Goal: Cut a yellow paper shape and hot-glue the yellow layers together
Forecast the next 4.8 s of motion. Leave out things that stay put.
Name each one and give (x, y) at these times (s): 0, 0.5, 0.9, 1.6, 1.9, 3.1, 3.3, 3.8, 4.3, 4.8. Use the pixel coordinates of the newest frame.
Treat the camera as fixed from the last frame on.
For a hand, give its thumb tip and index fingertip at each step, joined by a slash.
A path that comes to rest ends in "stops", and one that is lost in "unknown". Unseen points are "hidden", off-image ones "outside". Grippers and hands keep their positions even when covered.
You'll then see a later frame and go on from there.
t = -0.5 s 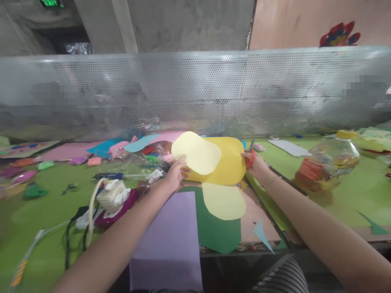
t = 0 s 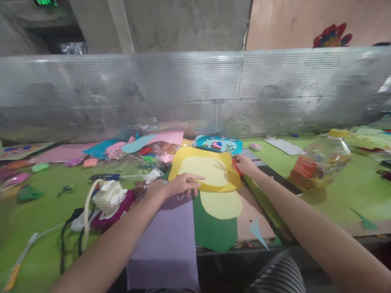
bright yellow paper cutout: (205, 169) (206, 173) (203, 175) (205, 176) (206, 178) stops
pale yellow paper cutout: (203, 172) (203, 173) (203, 177) (202, 176) (203, 179) stops
red-handled scissors: (236, 164) (236, 167) (237, 166) (237, 167) (237, 168) (239, 172) stops
left hand: (200, 186)/(205, 181) (195, 178)/(199, 176) (196, 184)/(198, 174) (196, 195)/(196, 175) (197, 198)/(197, 178) stops
right hand: (234, 164)/(232, 162) (231, 171)/(230, 166) (227, 161)/(233, 167) (229, 168)/(235, 162) (230, 168)/(238, 168) (253, 159)/(251, 153) (252, 160)/(252, 154) (250, 160)/(249, 154) (245, 162)/(239, 156) (240, 164)/(237, 158)

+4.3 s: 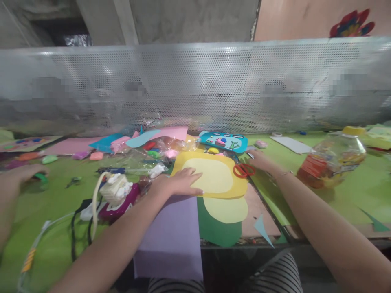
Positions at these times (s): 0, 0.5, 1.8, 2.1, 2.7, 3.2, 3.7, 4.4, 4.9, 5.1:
blue hot glue gun: (114, 170) (114, 170) hidden (93, 152) (163, 128) (212, 141) (222, 149) (226, 151) (247, 141) (252, 137)
right hand: (250, 159)/(245, 153) (245, 160)/(241, 155) (243, 161)/(238, 157) (243, 161)/(238, 157) (242, 161)/(237, 157) (227, 159)/(220, 158) (219, 163)/(211, 164) (218, 160)/(213, 162) (242, 142)/(243, 147) (251, 134)/(248, 140)

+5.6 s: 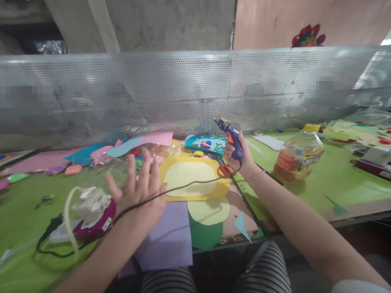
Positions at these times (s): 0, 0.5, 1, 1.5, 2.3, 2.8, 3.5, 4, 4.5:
blue hot glue gun: (232, 134) (236, 131) (233, 132) (226, 141) (218, 153) (220, 153) (226, 146) (220, 152) (222, 150)
left hand: (169, 186)/(164, 161) (143, 165)/(152, 158) (101, 177)/(82, 148) outside/(59, 127) unknown
right hand: (239, 131)/(231, 141) (244, 129)/(235, 136) (239, 130)/(227, 140) (230, 138)/(222, 145) (215, 154)/(213, 156) (218, 153)/(218, 157) (225, 146)/(222, 151) (218, 152)/(216, 158) (222, 149)/(220, 155)

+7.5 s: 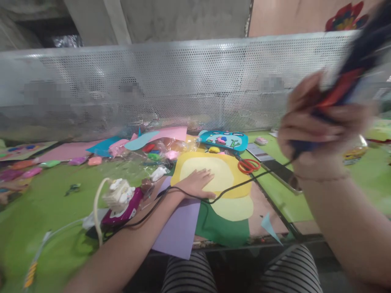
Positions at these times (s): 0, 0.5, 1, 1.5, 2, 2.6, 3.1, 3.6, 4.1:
pale yellow paper cutout: (208, 175) (211, 176) (207, 175) (205, 174) (206, 174) (205, 172) (205, 170) (204, 166) (199, 158)
blue hot glue gun: (345, 81) (245, 149) (243, 147) (245, 133) (241, 134) (237, 136) (235, 150) (235, 151) (241, 146)
right hand: (292, 119)/(270, 116) (242, 155)/(239, 153) (240, 154)/(240, 156) (240, 137)/(237, 136) unknown

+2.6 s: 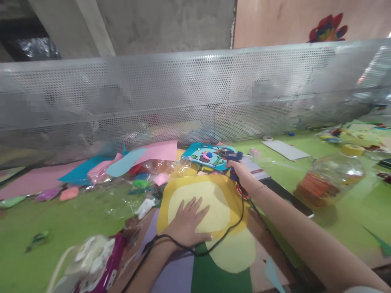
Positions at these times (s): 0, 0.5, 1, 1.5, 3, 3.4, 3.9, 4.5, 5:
pale yellow paper cutout: (200, 205) (199, 203) (197, 197) (191, 186) (199, 180) (197, 176) (195, 175) (199, 178) (201, 184)
blue hot glue gun: (232, 157) (231, 178) (231, 178) (238, 172) (225, 185) (227, 178) (230, 176) stops
right hand: (226, 166)/(229, 166) (234, 191)/(229, 192) (228, 188)/(230, 192) (231, 178)/(230, 185) (220, 194)/(222, 200) (230, 192)/(225, 189) (236, 199)/(226, 182) stops

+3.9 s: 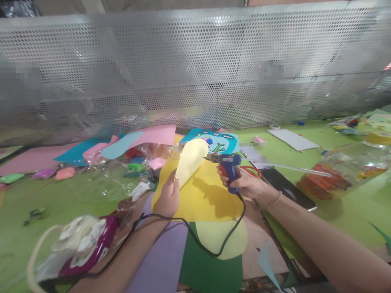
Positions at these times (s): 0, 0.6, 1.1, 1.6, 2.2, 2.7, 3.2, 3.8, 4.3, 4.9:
pale yellow paper cutout: (191, 161) (195, 164) (196, 172) (198, 183) (185, 199) stops
blue hot glue gun: (229, 164) (230, 163) (232, 165) (233, 164) (227, 170) (231, 169) (252, 154) (256, 155) (252, 157) (253, 157)
left hand: (178, 177)/(180, 165) (183, 182)/(186, 169) (192, 193)/(199, 178) (197, 218)/(198, 194) (150, 275)/(154, 239) outside outside unknown
right hand: (233, 188)/(223, 169) (233, 185)/(225, 171) (233, 185)/(226, 171) (233, 182)/(227, 172) (230, 187)/(230, 182) (233, 186)/(228, 176) (257, 172)/(251, 156) (260, 171)/(254, 157) (255, 171)/(248, 162) (256, 170)/(250, 160)

